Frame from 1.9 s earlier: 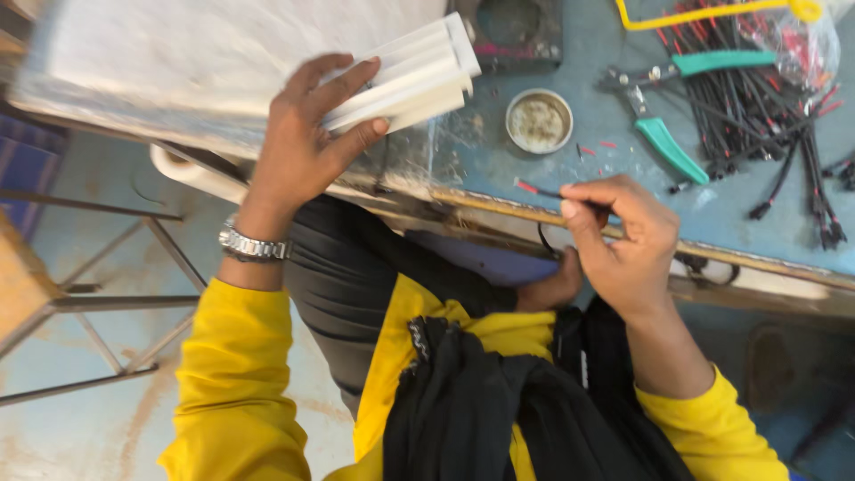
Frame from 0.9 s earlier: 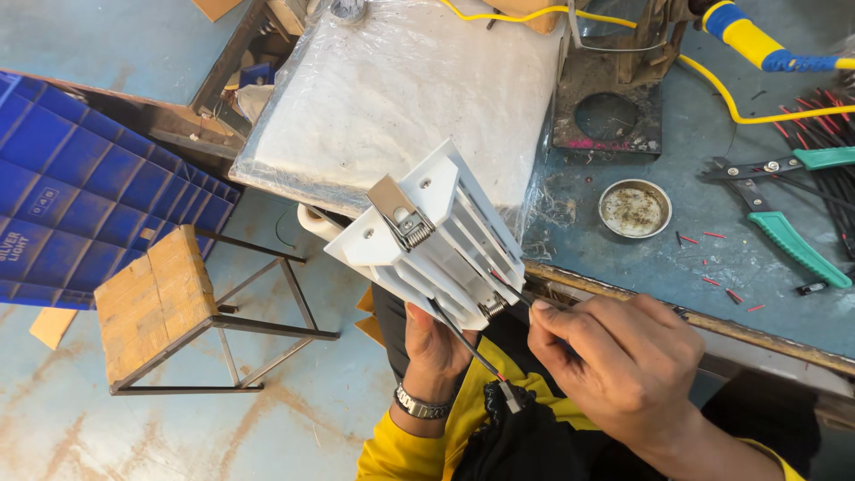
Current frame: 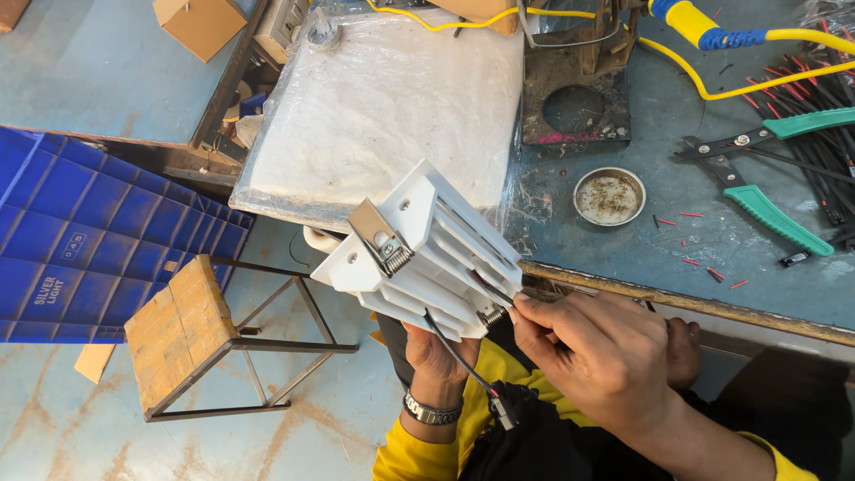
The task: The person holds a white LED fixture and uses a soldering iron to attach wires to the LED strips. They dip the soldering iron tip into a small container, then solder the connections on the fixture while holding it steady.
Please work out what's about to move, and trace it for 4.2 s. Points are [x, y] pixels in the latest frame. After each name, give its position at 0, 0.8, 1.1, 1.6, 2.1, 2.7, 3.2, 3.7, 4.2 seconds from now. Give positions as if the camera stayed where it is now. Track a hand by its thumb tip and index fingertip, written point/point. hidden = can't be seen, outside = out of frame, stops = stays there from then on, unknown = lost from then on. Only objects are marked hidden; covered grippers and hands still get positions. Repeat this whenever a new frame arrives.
white LED light fixture: [421, 254] [426, 248] [469, 198] [523, 186] [592, 219] [626, 296] [483, 203] [489, 206] [503, 207]
black wire with red tip: [500, 293] [505, 282] [537, 239] [572, 210] [561, 226] [552, 240] [454, 182] [500, 165] [507, 176]
left hand: [409, 322]/[438, 272] [417, 319]/[436, 263] [449, 291]/[468, 251] [486, 254]/[511, 234] [526, 313]/[516, 235] [581, 357]/[572, 294] [481, 254]/[472, 207] [508, 259]/[472, 191] [513, 267]/[491, 211]
right hand: [516, 312]/[529, 302] [527, 300]/[534, 290] [560, 255]/[574, 257] [578, 208]/[596, 219] [644, 280]/[627, 268] [719, 263]/[660, 227] [585, 283]/[563, 257] [495, 228]/[509, 184] [521, 228]/[521, 192]

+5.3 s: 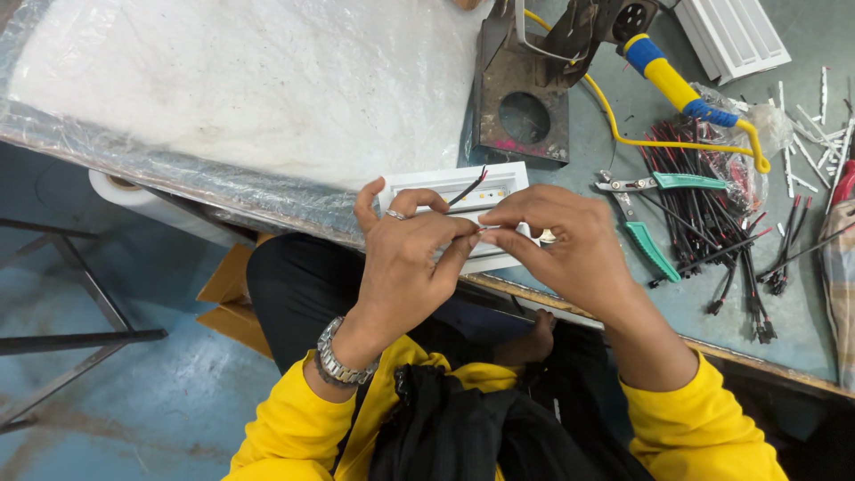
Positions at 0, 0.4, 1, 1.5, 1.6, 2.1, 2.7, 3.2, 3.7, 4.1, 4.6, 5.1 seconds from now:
black wire with red tip: [468, 188] [468, 187] [464, 201] [458, 209] [458, 209] [451, 196] [448, 198] [447, 206] [447, 208] [462, 203] stops
small round metal flux tin: [545, 234] [545, 234] [545, 234] [545, 234] [545, 234] [545, 234] [545, 234] [545, 234] [545, 234] [632, 203] [502, 236] [495, 238]
left hand: [473, 236]/[474, 231] [468, 238]/[469, 230] [461, 250]/[455, 249] [443, 255]/[439, 247] [445, 253]/[439, 247] [431, 254]/[430, 244] [438, 257]/[434, 249] [430, 264]/[434, 254] [435, 260]/[434, 252] [450, 254]/[446, 251] [452, 257]/[444, 259] [451, 256]/[442, 260]
right hand: [489, 236]/[491, 217] [488, 239]/[488, 225] [484, 251]/[474, 242] [489, 291]/[500, 229] [485, 287]/[499, 222] [479, 291]/[487, 215] [466, 292]/[484, 228] [463, 286]/[479, 223] [540, 269]/[596, 183] [582, 244]/[671, 186] [496, 283]/[544, 202] [491, 283]/[541, 205]

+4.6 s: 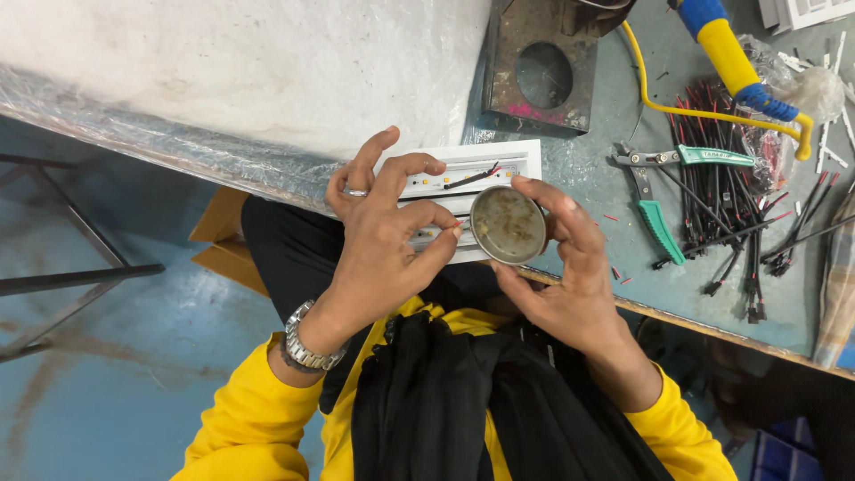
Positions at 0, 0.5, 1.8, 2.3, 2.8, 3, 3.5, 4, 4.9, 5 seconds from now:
small round metal flux tin: [508, 224] [498, 227] [495, 223] [492, 224] [490, 228] [491, 227] [494, 228] [490, 227] [490, 216] [497, 212]
right hand: [496, 265]/[558, 198] [491, 265]/[555, 203] [503, 249]/[544, 194] [501, 247]/[534, 199] [501, 250]/[537, 206] [501, 250]/[536, 206] [503, 252]/[542, 201] [501, 250]/[541, 203] [500, 240]/[532, 190] [505, 239]/[543, 184]

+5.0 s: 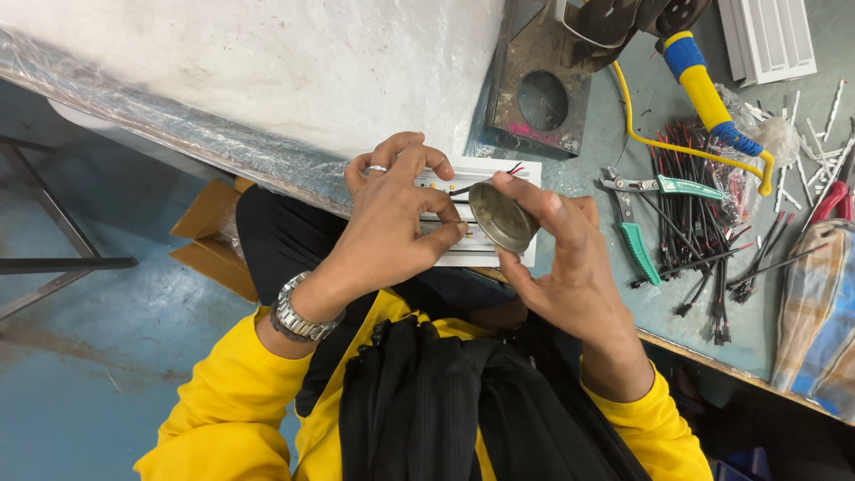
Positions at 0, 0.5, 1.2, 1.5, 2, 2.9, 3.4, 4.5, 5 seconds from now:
black wire with red tip: [481, 183] [479, 185] [473, 189] [468, 192] [457, 192] [455, 191] [468, 191] [456, 192] [449, 193]
small round metal flux tin: [500, 216] [518, 225] [617, 207] stops
left hand: [458, 238]/[447, 237] [460, 236]/[450, 233] [447, 243]/[435, 238] [449, 246]/[433, 243] [446, 251]/[440, 246] [438, 249]/[429, 237] [437, 241]/[435, 232] [447, 251]/[449, 239] [450, 251]/[447, 243]
right hand: [501, 247]/[547, 191] [509, 260]/[592, 190] [590, 237]/[694, 196] [546, 264]/[620, 234] [474, 271]/[492, 263] [470, 270]/[488, 262] stops

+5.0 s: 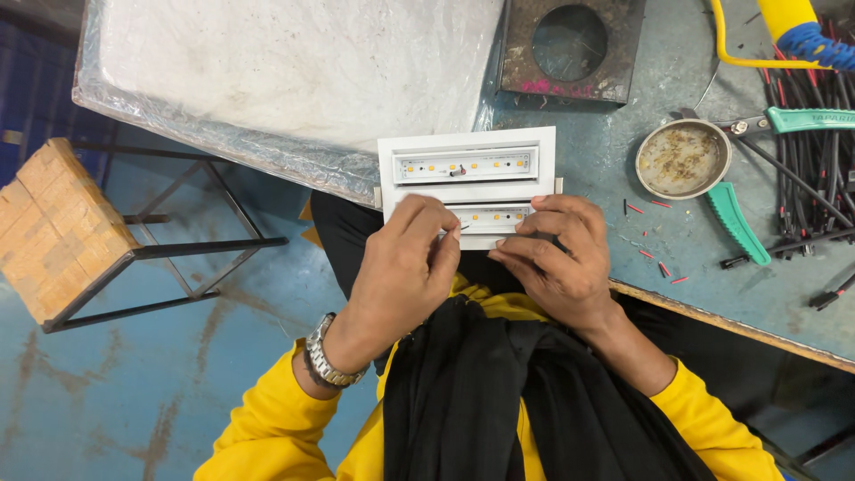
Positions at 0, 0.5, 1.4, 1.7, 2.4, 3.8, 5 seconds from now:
black wire with red tip: [458, 171] [460, 169] [473, 175] [471, 174] [464, 171] [483, 176] [505, 170]
yellow and blue soldering iron: [785, 9] [785, 9] [785, 9] [785, 9] [785, 9] hidden [626, 289]
right hand: [493, 251]/[507, 243] [495, 251]/[509, 242] [496, 252]/[510, 242] [497, 252]/[509, 242] [498, 251]/[511, 244] outside [699, 273]/[691, 261]

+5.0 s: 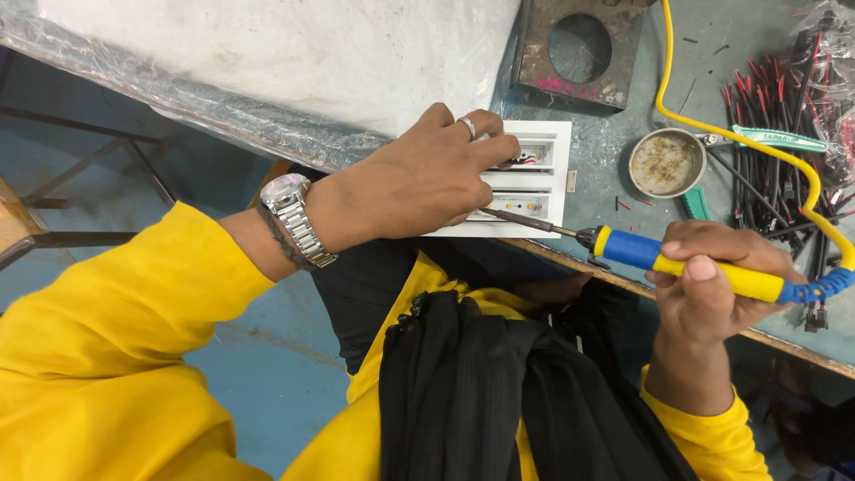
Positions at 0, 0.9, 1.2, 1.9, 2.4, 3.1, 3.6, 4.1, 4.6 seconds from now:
black wire with red tip: [518, 160] [520, 160] [501, 162] [469, 166] [472, 169] [471, 173] [470, 172] [485, 163] [484, 159]
yellow and blue soldering iron: [675, 262] [746, 245] outside outside outside outside outside outside [782, 269]
left hand: [471, 204]/[455, 203] [468, 200]/[452, 200] [460, 215]/[457, 206] [447, 218]/[449, 206] [449, 217]/[451, 207] [454, 221]/[450, 210] [458, 220]/[456, 210] [469, 212]/[464, 206] [461, 207]/[452, 195]
right hand: [699, 258]/[685, 249] [808, 240]/[775, 233] outside outside outside outside outside outside [818, 279]/[796, 274]

